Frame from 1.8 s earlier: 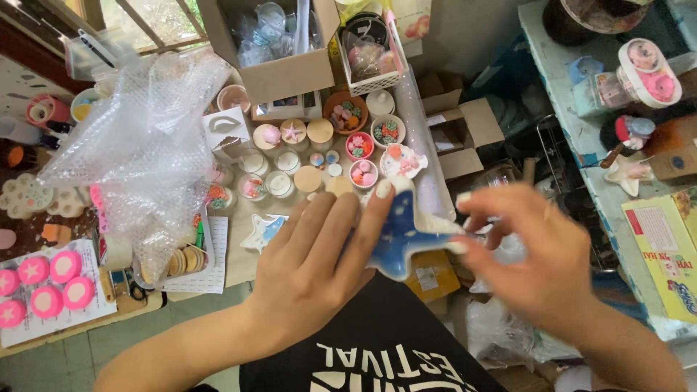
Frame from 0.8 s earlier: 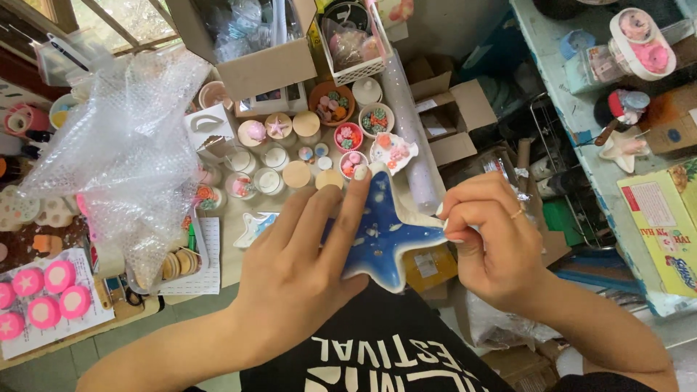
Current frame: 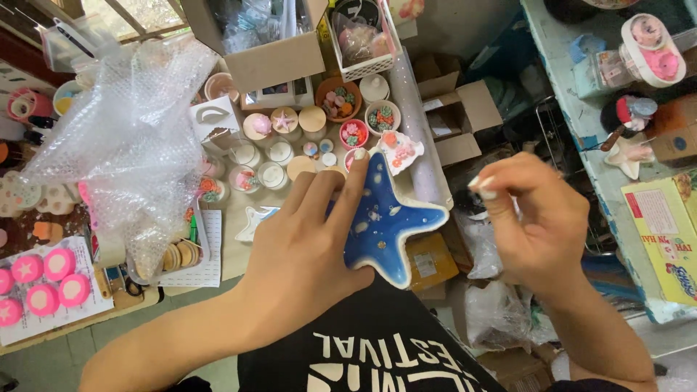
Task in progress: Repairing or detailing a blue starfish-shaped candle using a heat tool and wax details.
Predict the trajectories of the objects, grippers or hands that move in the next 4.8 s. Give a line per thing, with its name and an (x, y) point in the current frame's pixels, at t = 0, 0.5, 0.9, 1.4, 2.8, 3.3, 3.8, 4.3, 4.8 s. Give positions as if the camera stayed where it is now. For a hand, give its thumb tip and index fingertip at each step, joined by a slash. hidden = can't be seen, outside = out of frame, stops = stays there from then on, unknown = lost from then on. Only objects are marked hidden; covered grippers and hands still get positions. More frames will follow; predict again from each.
blue starfish candle in white dish: (378, 220) (387, 225) (389, 222) (390, 206) (400, 195) (394, 273) outside outside outside
left hand: (360, 267)/(361, 156) (364, 272)/(375, 159) (371, 271)/(372, 154) (372, 254)/(365, 135) (389, 239)/(363, 117) (360, 298)/(361, 187) outside outside outside
right hand: (482, 186)/(489, 185) (439, 218)/(444, 204) (444, 203)/(451, 204) (624, 157)/(626, 166) (509, 257)/(498, 273) (613, 230)/(596, 232) outside outside outside

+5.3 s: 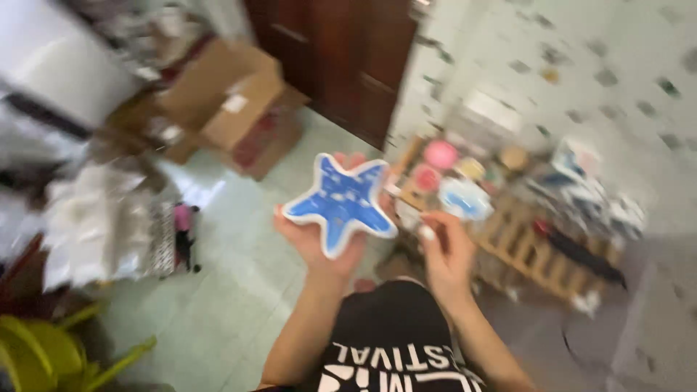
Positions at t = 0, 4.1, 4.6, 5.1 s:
blue starfish candle in white dish: (341, 201) (397, 168) stops
left hand: (269, 209)/(340, 158) (322, 170)/(382, 116) (326, 176)/(381, 131) (329, 173)/(392, 125)

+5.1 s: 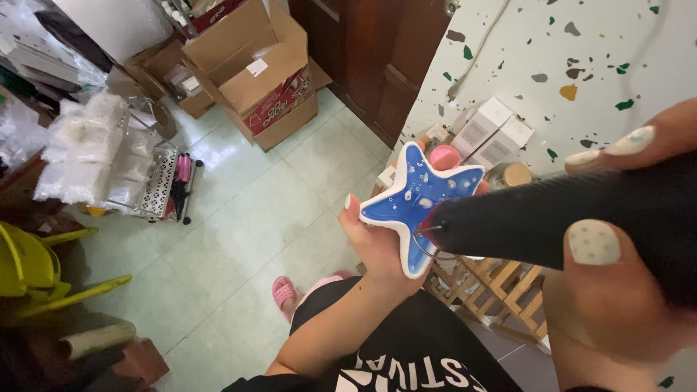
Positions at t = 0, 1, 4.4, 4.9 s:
blue starfish candle in white dish: (423, 205) (420, 202) (401, 195) (410, 208)
black heat gun with red nozzle: hidden (552, 210) hidden (476, 99)
left hand: (348, 189)/(426, 154) (347, 189)/(421, 154) (330, 186)/(399, 153) (332, 190)/(419, 159)

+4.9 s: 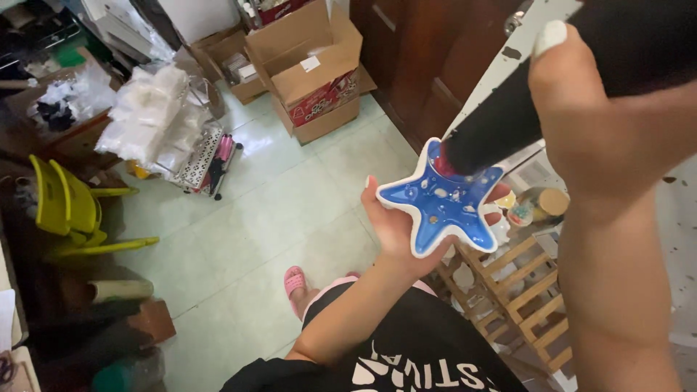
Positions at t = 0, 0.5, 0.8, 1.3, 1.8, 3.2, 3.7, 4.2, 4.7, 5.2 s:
blue starfish candle in white dish: (444, 201) (433, 190) (429, 187) (425, 186) (429, 188) (471, 251) (415, 197) (475, 228) (473, 271) (472, 271)
black heat gun with red nozzle: (544, 93) (561, 84) (566, 88) (572, 95) (572, 103) (621, 134) (549, 185) (333, 325) hidden hidden
left hand: (366, 171)/(462, 152) (351, 165)/(443, 126) (351, 164)/(432, 127) (347, 164)/(427, 127) (354, 165)/(432, 132) (411, 168)/(497, 195) (357, 122)/(460, 145) (424, 162)/(503, 187) (450, 185)/(522, 236) (461, 185)/(529, 241)
right hand: (570, 58)/(576, 55) (600, 44)/(578, 49) (619, 50)/(595, 63) (628, 54)/(616, 42) (621, 59)/(608, 58) (562, 177)/(569, 136) (530, 175)/(547, 163) (349, 345)/(333, 301) (541, 231)/(528, 213) (518, 247)/(506, 237)

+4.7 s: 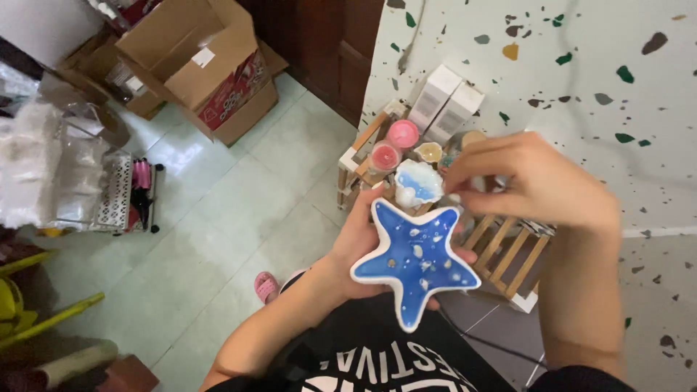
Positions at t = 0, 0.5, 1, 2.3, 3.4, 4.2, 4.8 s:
blue starfish candle in white dish: (416, 258) (414, 260) (411, 259) (412, 258) (411, 270) (355, 181) (315, 167)
left hand: (376, 176)/(455, 211) (386, 174)/(460, 216) (386, 171)/(463, 223) (388, 175)/(462, 230) (399, 186)/(462, 230) (280, 151)/(373, 133) (234, 193)/(284, 111)
right hand: (469, 203)/(454, 188) (450, 226)/(438, 218) (450, 238)/(454, 216) (475, 238)/(451, 219) (458, 252)/(458, 228) (436, 326)/(427, 310) (324, 357)/(313, 329)

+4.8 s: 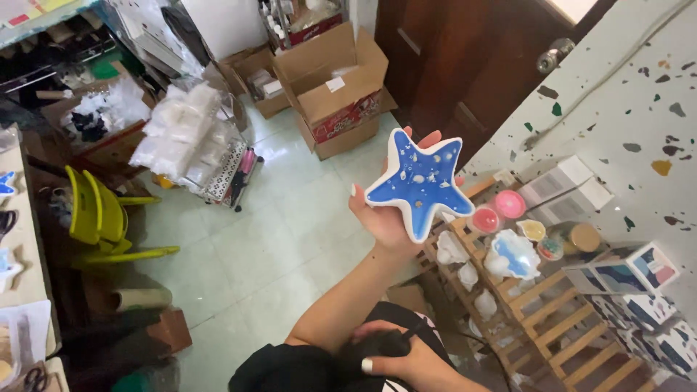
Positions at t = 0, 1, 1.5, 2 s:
blue starfish candle in white dish: (419, 183) (462, 233) (467, 248) (455, 238)
black heat gun with red nozzle: (379, 348) (608, 251) (589, 269) (616, 282)
left hand: (347, 187)/(403, 129) (377, 196)/(472, 169) (381, 230)/(470, 177) (374, 212)/(462, 170)
right hand: (368, 365)/(360, 336) (570, 243)/(586, 225) (537, 250)/(577, 239) (579, 253)/(622, 245)

